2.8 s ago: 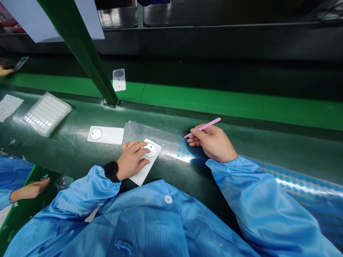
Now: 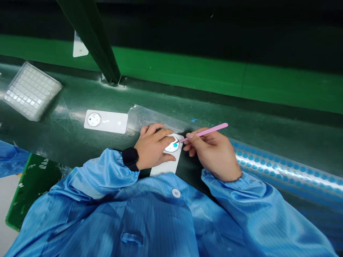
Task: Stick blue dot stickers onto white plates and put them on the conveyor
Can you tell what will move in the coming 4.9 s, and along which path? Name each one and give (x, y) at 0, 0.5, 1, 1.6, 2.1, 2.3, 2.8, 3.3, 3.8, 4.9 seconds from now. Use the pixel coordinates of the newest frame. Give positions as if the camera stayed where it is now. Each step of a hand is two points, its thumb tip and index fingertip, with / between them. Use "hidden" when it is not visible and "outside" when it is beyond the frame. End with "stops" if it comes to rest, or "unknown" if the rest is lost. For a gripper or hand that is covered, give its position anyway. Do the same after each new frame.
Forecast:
pink tweezers: (204, 133) (204, 133) (204, 134) (202, 147) (196, 163) (195, 163) (192, 166) (195, 167) (205, 153) (206, 147)
left hand: (173, 161)/(174, 142) (173, 160)/(172, 149) (173, 159)/(173, 148) (173, 159)/(173, 147) (175, 158)/(173, 146) (175, 159)/(173, 146) (175, 159)/(172, 146) (175, 158)/(169, 144) (173, 160)/(167, 147) (172, 160)/(166, 147)
right hand: (183, 132)/(186, 139) (183, 133)/(187, 138) (185, 134)/(186, 138) (186, 145)/(184, 148) (183, 155)/(179, 157) (181, 155)/(176, 155) (180, 155)/(175, 155) (180, 157)/(174, 156) (185, 150)/(183, 152) (188, 145)/(186, 150)

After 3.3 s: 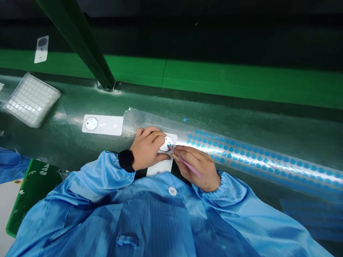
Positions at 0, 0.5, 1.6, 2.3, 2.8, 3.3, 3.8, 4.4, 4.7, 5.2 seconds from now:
pink tweezers: (188, 163) (197, 150) (197, 145) (206, 144) (234, 133) (232, 132) (229, 133) (227, 132) (229, 133) (219, 126)
white plate: (163, 156) (163, 155) (162, 156) (160, 155) (164, 81) (154, 51) stops
white plate: (102, 125) (102, 125) (102, 125) (102, 125) (102, 125) (104, 126) (102, 125) (135, 142) (168, 146) (165, 151)
blue dot sticker: (169, 146) (169, 145) (169, 144) (167, 144) (174, 62) hidden hidden hidden hidden hidden
left hand: (170, 157)/(164, 144) (169, 160)/(162, 147) (168, 159)/(162, 147) (167, 160)/(162, 146) (168, 66)/(171, 53) (103, 130)/(104, 111) (104, 133)/(104, 116) (142, 147)/(139, 152) (180, 164)/(178, 165) (168, 158)/(169, 147)
right hand: (174, 155)/(168, 155) (178, 148)/(177, 150) (180, 143)/(180, 148) (189, 141)/(188, 144) (221, 128)/(212, 132) (218, 129)/(209, 131) (212, 131)/(209, 131) (213, 128)/(209, 130) (216, 128)/(214, 129) (197, 128)/(202, 130)

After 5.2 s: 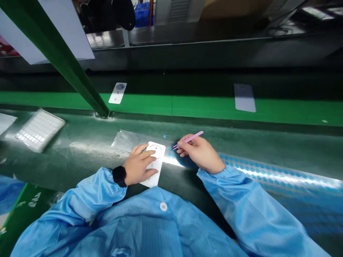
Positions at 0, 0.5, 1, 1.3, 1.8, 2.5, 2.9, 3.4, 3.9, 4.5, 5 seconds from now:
pink tweezers: (189, 140) (189, 138) (189, 137) (180, 142) (179, 144) (180, 144) (179, 144) (179, 145) (178, 145) (180, 145) (183, 145)
blue dot sticker: hidden (171, 149) (170, 148) (159, 153) (159, 154) (159, 154) (160, 154) (159, 153) (161, 154) (160, 155) hidden
left hand: (157, 171)/(156, 161) (159, 174)/(158, 163) (159, 174)/(157, 163) (160, 175)/(157, 164) (160, 176)/(157, 164) (160, 176)/(157, 164) (160, 175)/(157, 164) (159, 173)/(159, 160) (159, 173)/(161, 157) stops
right hand: (174, 142)/(179, 145) (174, 139)/(180, 143) (177, 138)/(182, 143) (168, 141)/(171, 147) (165, 143)/(168, 149) (166, 144)/(169, 150) (165, 144)/(168, 150) (165, 144)/(168, 150) (164, 144)/(168, 150) (166, 143)/(169, 149) (169, 143)/(171, 148)

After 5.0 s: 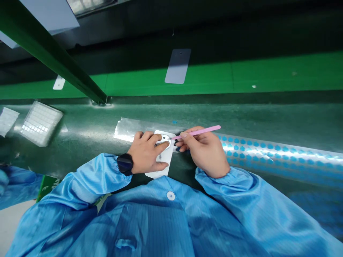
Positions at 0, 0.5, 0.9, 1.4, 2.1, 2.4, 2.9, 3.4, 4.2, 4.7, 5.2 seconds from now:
pink tweezers: (196, 133) (197, 133) (197, 132) (196, 132) (209, 129) (212, 130) (209, 129) (212, 128) (213, 127) (210, 129) (204, 131)
white plate: (161, 154) (162, 155) (162, 154) (162, 155) (162, 154) (183, 64) (182, 10) (182, 10) (149, 50) (127, 49) (127, 49)
white plate: (178, 66) (178, 66) (178, 66) (178, 66) (178, 66) (178, 66) (129, 63) (146, 109) (151, 152) (151, 152) (153, 157)
left hand: (166, 164)/(168, 143) (166, 164)/(167, 144) (166, 164)/(167, 143) (166, 164)/(168, 144) (164, 146)/(167, 127) (162, 67)/(158, 54) (133, 64)/(127, 62) (136, 127)/(146, 119) (149, 68)/(148, 66) (141, 137)/(141, 123) (150, 159)/(145, 149)
right hand: (179, 131)/(181, 136) (179, 131)/(181, 135) (180, 131)/(182, 136) (179, 131)/(181, 135) (199, 126)/(196, 132) (202, 127)/(198, 134) (203, 125)/(195, 133) (207, 128)/(197, 133) (209, 124)/(200, 133) (201, 129)/(197, 133) (192, 132)/(192, 134)

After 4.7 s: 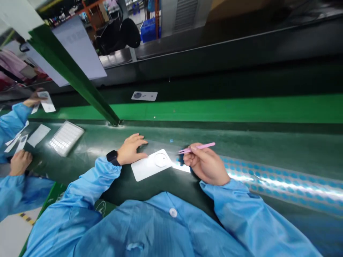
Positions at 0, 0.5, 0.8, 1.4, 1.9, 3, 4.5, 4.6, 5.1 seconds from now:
pink tweezers: (197, 148) (192, 149) (201, 149) (193, 148) (192, 148) (182, 149) stops
white plate: (152, 165) (154, 171) (156, 172) (157, 171) (157, 172) (159, 169) stops
blue dot sticker: hidden hidden hidden (177, 160) (175, 161) (165, 161) (165, 162) stops
left hand: (145, 154)/(146, 143) (153, 176)/(148, 166) (162, 177)/(161, 164) (167, 181)/(166, 168) (167, 181)/(163, 169) (166, 183)/(161, 176) (166, 181)/(166, 167) stops
right hand: (189, 147)/(189, 151) (183, 149)/(185, 152) (182, 152)/(189, 154) (178, 151)/(186, 154) (180, 150)/(186, 154) (167, 150)/(174, 156) stops

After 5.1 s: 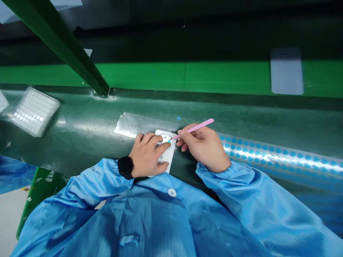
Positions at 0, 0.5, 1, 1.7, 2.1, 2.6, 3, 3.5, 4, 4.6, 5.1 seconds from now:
pink tweezers: (192, 129) (197, 129) (197, 129) (197, 128) (197, 129) (197, 129) (197, 128) (207, 126) stops
white plate: (162, 153) (162, 153) (161, 153) (162, 153) (162, 153) (163, 153) (162, 152) (160, 147) (148, 56) (135, 55) (135, 55)
white plate: (287, 71) (287, 71) (287, 71) (287, 71) (287, 71) (287, 71) (287, 71) (287, 71) (287, 71) (234, 37) hidden
blue dot sticker: (169, 142) (169, 142) (168, 142) (168, 142) (169, 142) (169, 142) (169, 142) (167, 133) (146, 46) hidden hidden
left hand: (167, 162)/(169, 145) (166, 162)/(169, 144) (166, 162)/(169, 143) (166, 160)/(168, 144) (165, 160)/(168, 144) (165, 160)/(170, 144) (165, 160)/(168, 146) (164, 151)/(165, 128) (145, 42)/(141, 32) (190, 70)/(182, 58) (151, 100)/(157, 93)
right hand: (174, 130)/(180, 135) (179, 128)/(183, 134) (179, 129)/(182, 134) (179, 129)/(183, 134) (179, 129)/(183, 134) (179, 130)/(182, 134) (180, 130)/(183, 134) (194, 126)/(192, 132) (203, 124)/(195, 132) (200, 123)/(195, 129) (199, 125)/(197, 130)

